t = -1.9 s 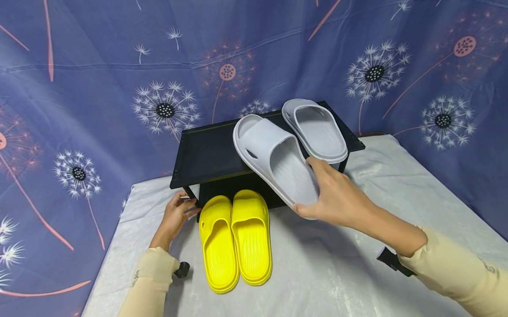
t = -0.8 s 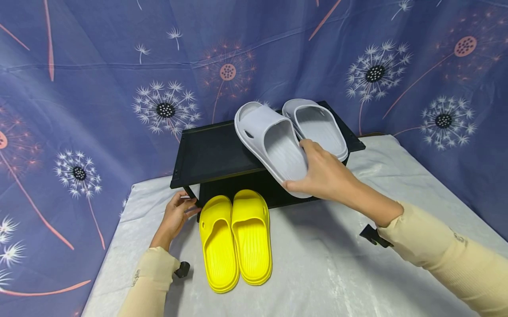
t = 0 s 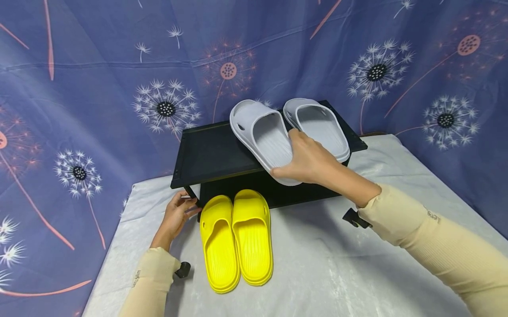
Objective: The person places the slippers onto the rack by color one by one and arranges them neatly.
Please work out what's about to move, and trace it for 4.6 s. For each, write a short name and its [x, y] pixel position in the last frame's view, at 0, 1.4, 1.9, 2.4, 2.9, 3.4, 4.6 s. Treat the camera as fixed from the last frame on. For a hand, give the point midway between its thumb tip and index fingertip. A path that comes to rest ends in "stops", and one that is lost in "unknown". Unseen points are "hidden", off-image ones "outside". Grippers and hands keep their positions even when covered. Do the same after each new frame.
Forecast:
right hand: [287, 156] [280, 147] [275, 145] [272, 146] [281, 138] [292, 134] [361, 119]

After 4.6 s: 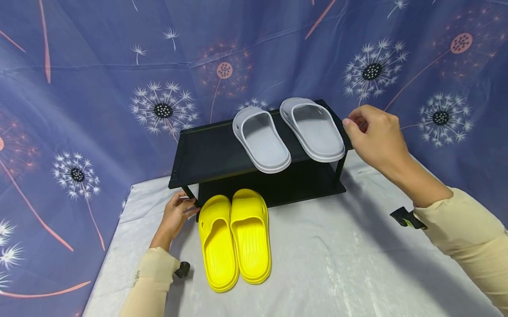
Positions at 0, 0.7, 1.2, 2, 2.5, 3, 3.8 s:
right hand: [354, 118] [380, 124] [377, 137] [361, 159] [352, 162] [346, 161] [345, 163]

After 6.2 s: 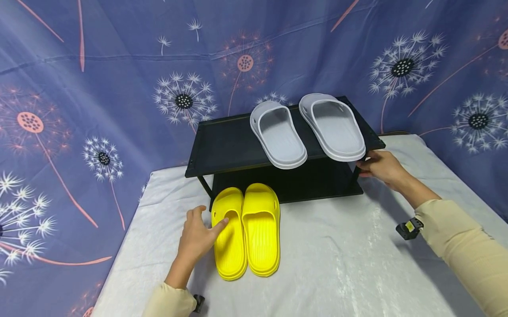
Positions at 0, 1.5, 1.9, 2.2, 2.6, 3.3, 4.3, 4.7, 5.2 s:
yellow slipper: [229, 233] [229, 233] [229, 233] [229, 233] [228, 233] [229, 233] [227, 228] [226, 219] [228, 210]
left hand: [219, 215] [231, 241] [233, 245] [232, 243] [231, 244] [230, 244] [227, 239] [227, 230] [228, 220]

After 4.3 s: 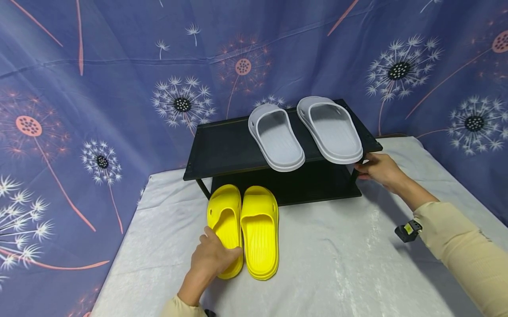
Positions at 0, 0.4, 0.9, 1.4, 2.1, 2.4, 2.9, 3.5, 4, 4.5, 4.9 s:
yellow slipper: [225, 231] [225, 222] [226, 212] [227, 206] [228, 200] [228, 198] [229, 194] [229, 191] stops
left hand: [225, 242] [225, 233] [227, 223] [226, 217] [227, 208] [227, 205] [229, 202] [231, 200] [231, 196] stops

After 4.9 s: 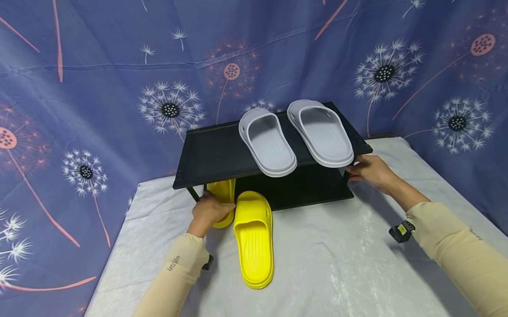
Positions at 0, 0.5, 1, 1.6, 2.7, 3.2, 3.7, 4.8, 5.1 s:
left hand: [224, 201] [225, 201] [224, 200] [222, 196] [230, 201] [237, 210] [242, 219] [252, 240] [256, 248]

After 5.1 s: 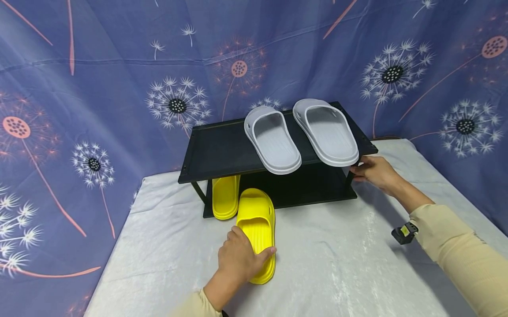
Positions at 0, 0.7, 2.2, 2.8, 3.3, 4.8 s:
yellow slipper: [256, 235] [257, 235] [258, 234] [259, 229] [259, 219] [258, 203]
left hand: [259, 245] [261, 250] [260, 251] [258, 244] [260, 234] [260, 215]

